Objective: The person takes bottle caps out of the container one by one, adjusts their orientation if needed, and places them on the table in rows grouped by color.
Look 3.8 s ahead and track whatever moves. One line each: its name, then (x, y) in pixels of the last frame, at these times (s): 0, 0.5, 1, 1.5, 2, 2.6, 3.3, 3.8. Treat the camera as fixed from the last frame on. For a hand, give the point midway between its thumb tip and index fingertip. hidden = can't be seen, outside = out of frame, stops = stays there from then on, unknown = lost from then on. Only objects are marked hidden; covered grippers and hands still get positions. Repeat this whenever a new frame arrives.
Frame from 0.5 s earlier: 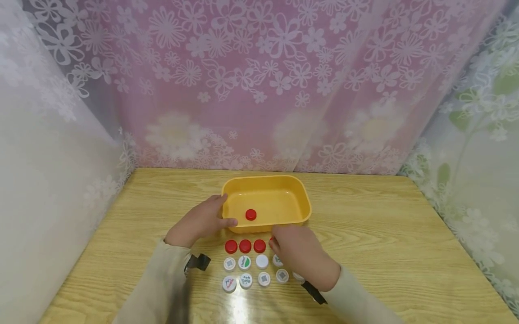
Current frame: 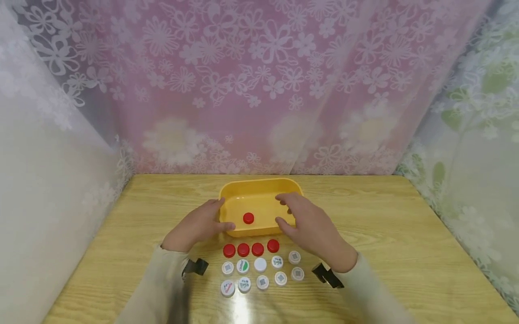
red bottle cap: (248, 218) (248, 218) (248, 218) (246, 205) (245, 193) (291, 181) (309, 212) hidden
right hand: (282, 213) (263, 211) (254, 217) (246, 217) (250, 195) (294, 184) (315, 217) unknown

